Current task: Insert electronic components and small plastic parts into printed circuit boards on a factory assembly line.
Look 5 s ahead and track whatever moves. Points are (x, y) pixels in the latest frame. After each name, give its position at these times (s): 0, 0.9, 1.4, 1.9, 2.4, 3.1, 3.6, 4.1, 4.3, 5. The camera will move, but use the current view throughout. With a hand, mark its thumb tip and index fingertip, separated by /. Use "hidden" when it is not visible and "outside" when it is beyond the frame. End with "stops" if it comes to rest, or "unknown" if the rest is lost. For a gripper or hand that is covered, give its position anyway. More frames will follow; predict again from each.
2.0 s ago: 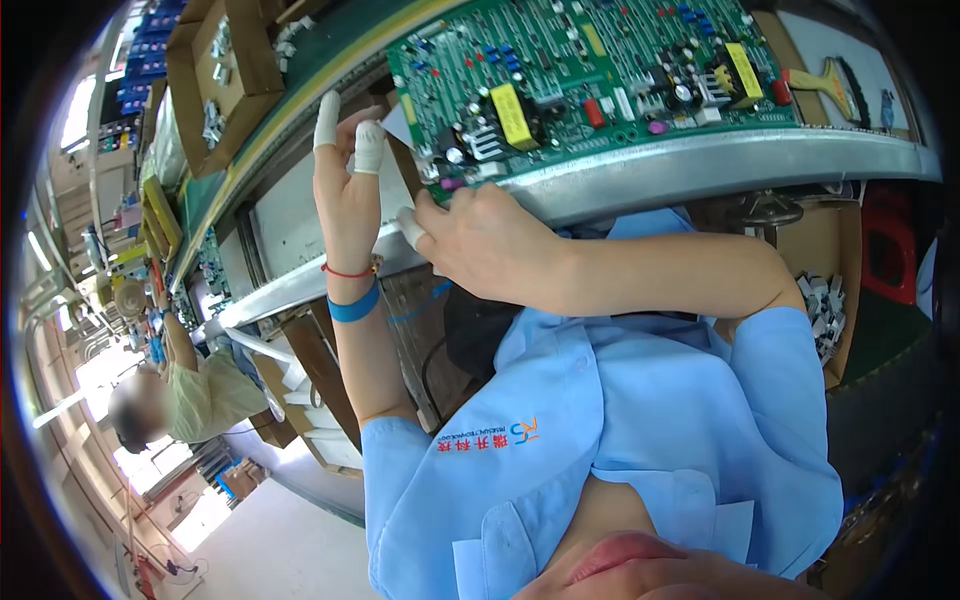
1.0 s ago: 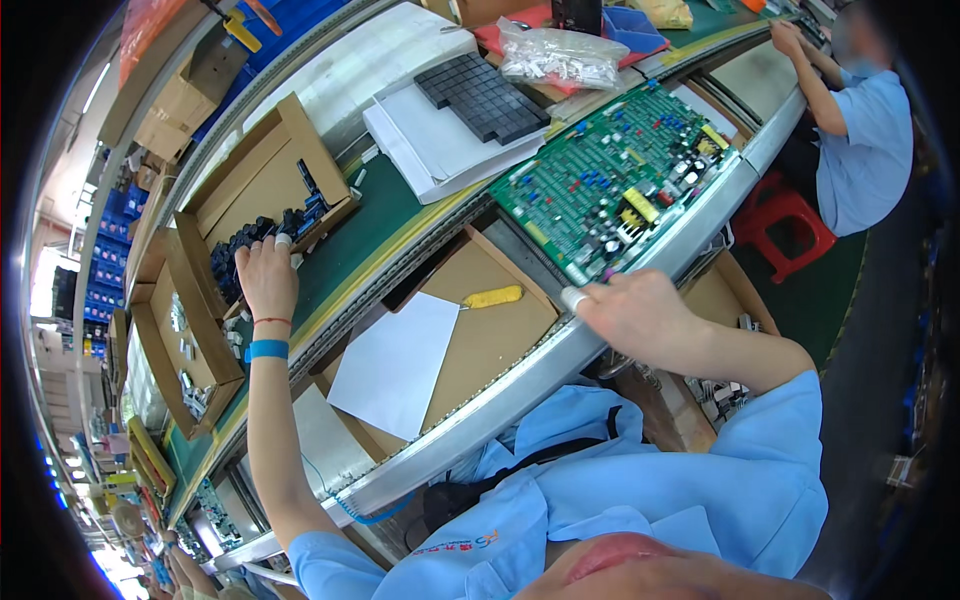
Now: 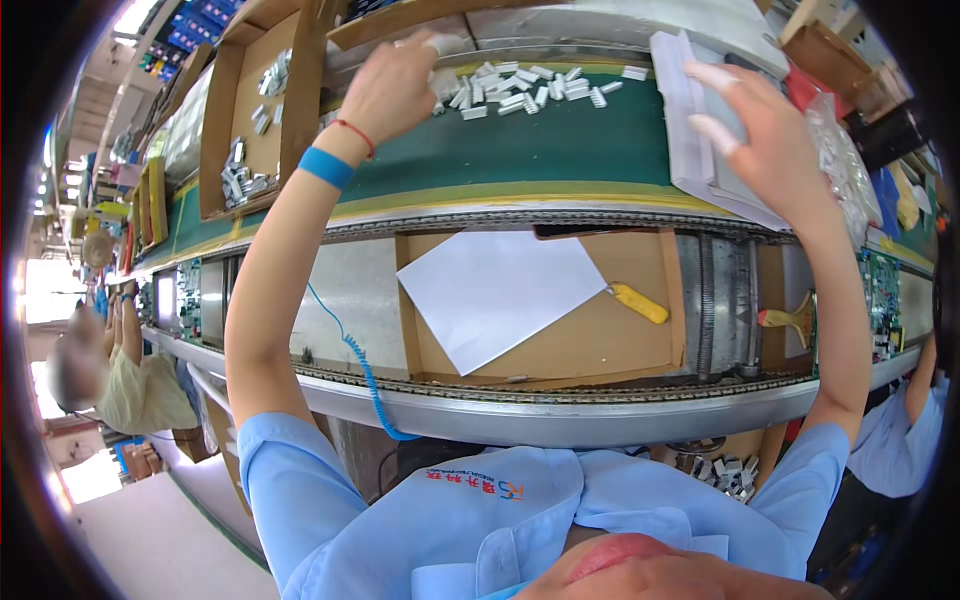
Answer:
cardboard tray of metal parts: (262, 108) (262, 108) (262, 108) (250, 139) (233, 157) (256, 141) (255, 130) stops
clear plastic connector bag: (840, 165) (840, 165) (840, 165) (840, 165) (840, 165) (840, 165) (840, 165) (828, 159) (828, 138) (498, 337)
pile of short white connectors: (477, 90) (359, 112) (374, 135) (367, 139) (354, 144) (393, 151) (363, 138) (352, 134) (351, 141) (353, 148)
pile of long white connectors: (562, 87) (532, 89) (579, 86) (583, 94) stops
left hand: (441, 73)/(458, 45) (451, 108)/(457, 92) (435, 100)/(417, 82) (308, 172)/(282, 153) (232, 163)/(219, 157) (282, 174)/(267, 168) (471, 153)/(469, 102) (414, 123)/(412, 100) (421, 120)/(422, 88) (432, 326)/(434, 322)
right hand: (706, 121)/(694, 68) (501, 124)/(477, 95) (487, 116)/(478, 90) (438, 173)/(430, 103) (341, 133)/(351, 110) (339, 147)/(348, 139) (811, 106)/(801, 81) (831, 147)/(845, 127) (839, 137)/(840, 122) (535, 313)/(534, 308)

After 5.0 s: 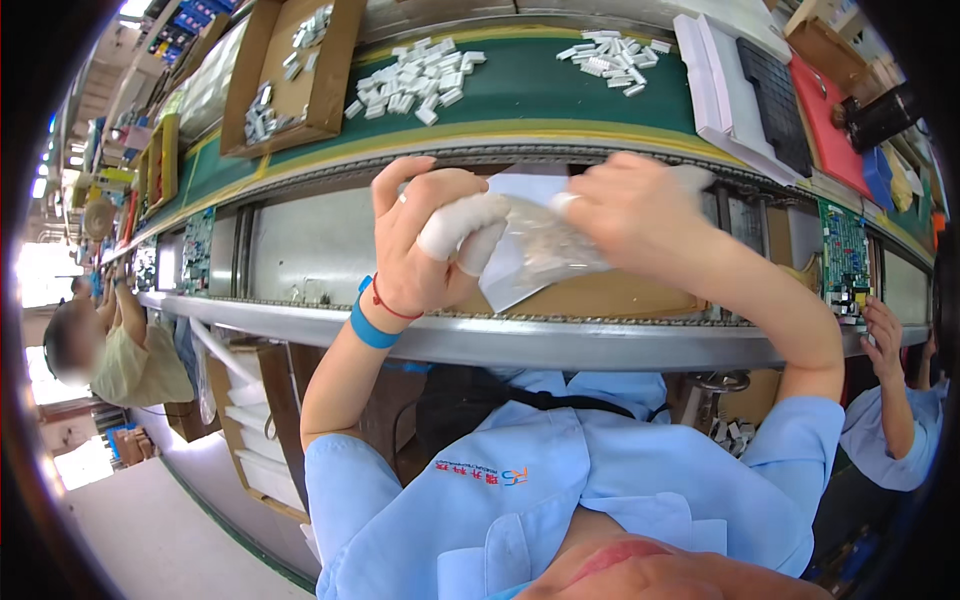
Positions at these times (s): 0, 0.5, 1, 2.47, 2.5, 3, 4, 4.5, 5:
clear plastic connector bag: (547, 240) (543, 256) (564, 258) (565, 241) (564, 240) (566, 237) (555, 250) (558, 253) (509, 240)
yellow utility knife: (687, 178) (662, 237) (670, 237) (582, 269) (582, 266) (603, 257) (618, 212) (638, 179) (641, 240)
left hand: (492, 214)/(503, 200) (470, 247)/(501, 224) (512, 255)/(532, 238) (520, 259)/(542, 245) (522, 260)/(542, 247) (512, 271)/(556, 264) (540, 267)/(548, 259) (542, 278)/(551, 272) (411, 235)/(438, 183)
right hand: (578, 224)/(577, 218) (675, 261)/(680, 237) (693, 247)/(688, 237) (590, 255)/(608, 267) (587, 252)/(604, 262) (605, 248)/(605, 258) (607, 208)/(628, 224) (641, 181)/(648, 186) (640, 229)/(635, 205)

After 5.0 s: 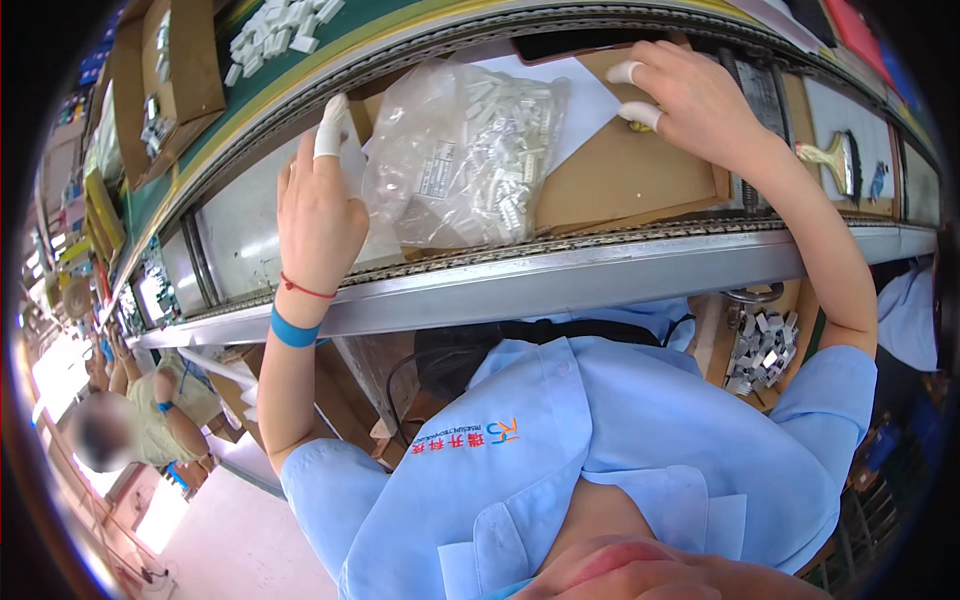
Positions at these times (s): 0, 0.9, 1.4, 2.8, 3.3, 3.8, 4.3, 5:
clear plastic connector bag: (462, 154) (400, 39) hidden hidden hidden hidden hidden hidden
yellow utility knife: (639, 123) (662, 114) stops
right hand: (635, 109)/(624, 79) (568, 202)/(518, 156) unknown

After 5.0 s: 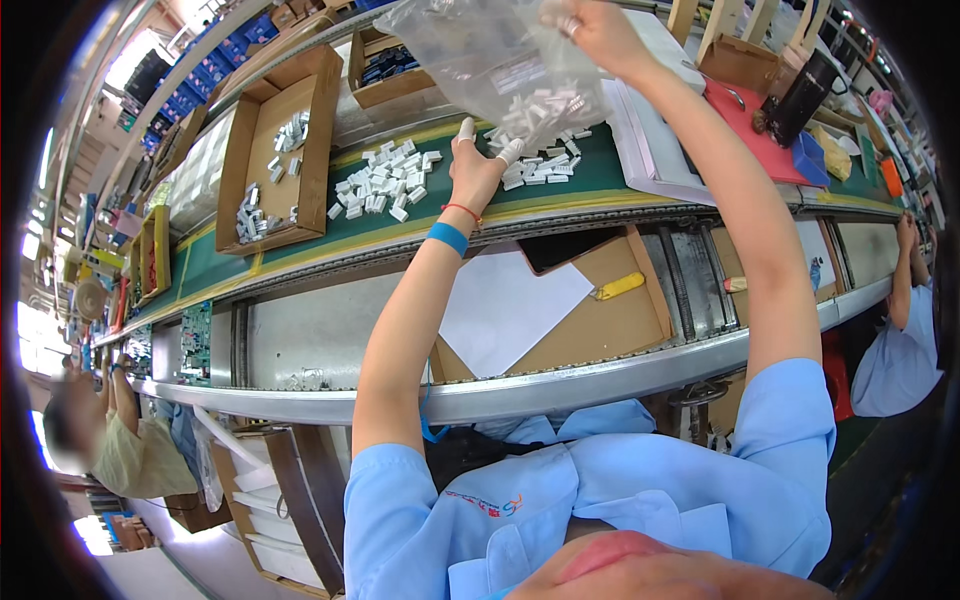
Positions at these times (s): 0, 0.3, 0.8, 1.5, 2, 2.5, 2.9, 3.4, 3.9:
clear plastic connector bag: (507, 63) (521, 67) (511, 65) (556, 52) (612, 26) (598, 55) (337, 146) outside outside
left hand: (520, 144)/(473, 122) (537, 153)/(476, 118) (543, 158)/(486, 120) (553, 167)/(508, 119) (584, 156)/(572, 142) (554, 99)/(534, 75) (301, 198)/(295, 185) outside outside
right hand: (552, 25)/(552, 16) (557, 21)/(552, 10) outside outside outside outside (587, 103)/(578, 71) (594, 171)/(581, 150) (605, 154)/(597, 137)

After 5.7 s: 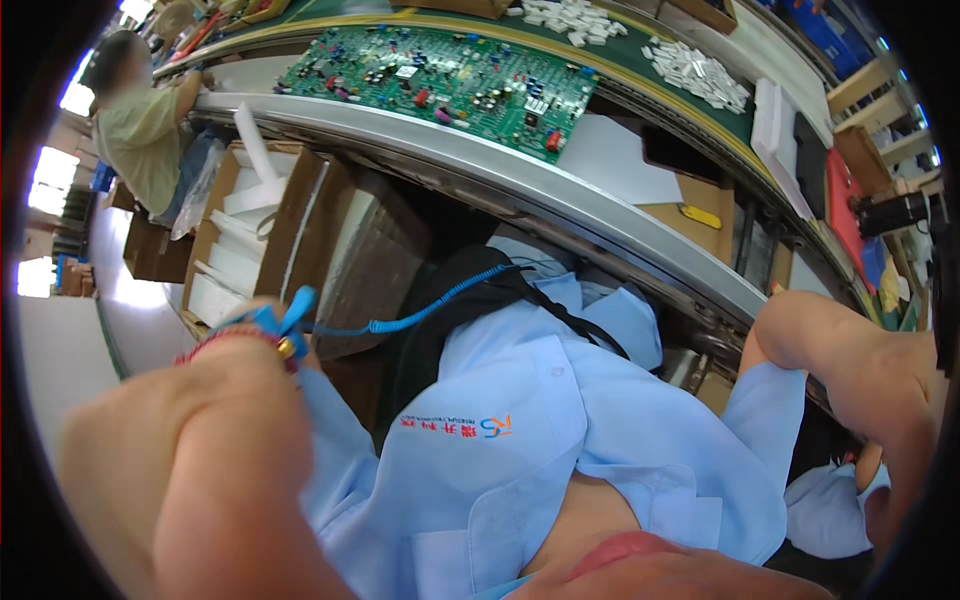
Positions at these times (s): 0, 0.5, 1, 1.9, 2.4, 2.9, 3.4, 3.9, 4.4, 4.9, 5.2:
green circuit board with red capacitors: (438, 85) (438, 85) (438, 85) (459, 113) (578, 145) (603, 163) stops
long white connector: hidden hidden hidden hidden (690, 90) (699, 100) (663, 117) stops
short white connector: hidden hidden hidden hidden hidden hidden hidden (582, 39) (473, 107) (460, 125) (475, 118)
left hand: outside outside (500, 57)/(514, 55) (419, 69)/(424, 61) (549, 98)/(572, 72) (647, 68)/(648, 65) (642, 47)/(643, 37) (576, 45)/(572, 44) (462, 118)/(451, 124) (468, 123)/(444, 132) (554, 36)/(553, 32)

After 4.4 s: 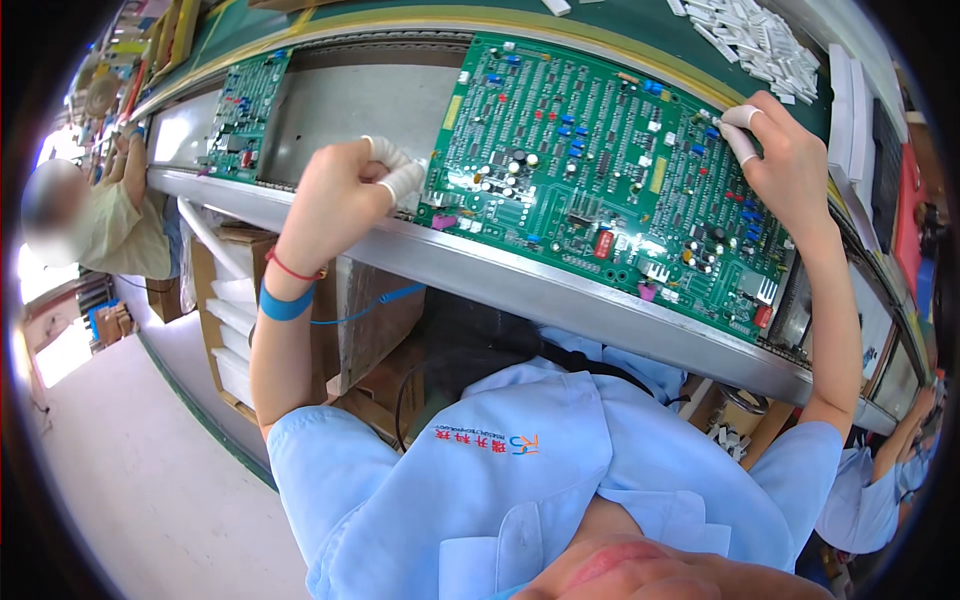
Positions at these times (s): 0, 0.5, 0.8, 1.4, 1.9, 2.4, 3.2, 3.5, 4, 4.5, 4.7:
short white connector: (422, 165) (410, 199) (430, 179) stops
short white connector: hidden hidden hidden hidden hidden hidden hidden hidden hidden (557, 26) (512, 28)
long white connector: hidden hidden hidden hidden hidden hidden hidden hidden hidden (698, 60) (554, 39)
left hand: (414, 174)/(403, 181) (426, 176)/(398, 193) outside outside (513, 7)/outside (502, 37)/(507, 20) outside outside (652, 37)/(655, 22) (532, 27)/(535, 15) (491, 39)/(493, 22)
right hand: (731, 131)/(734, 127) (731, 128)/(734, 123) (724, 120)/(731, 116) (724, 125)/(727, 119) (725, 54)/(723, 33) (721, 54)/(715, 43) (736, 68)/(737, 53) (726, 75)/(736, 58) (727, 72)/(738, 68) (704, 65)/(718, 68) (568, 45)/(584, 41)

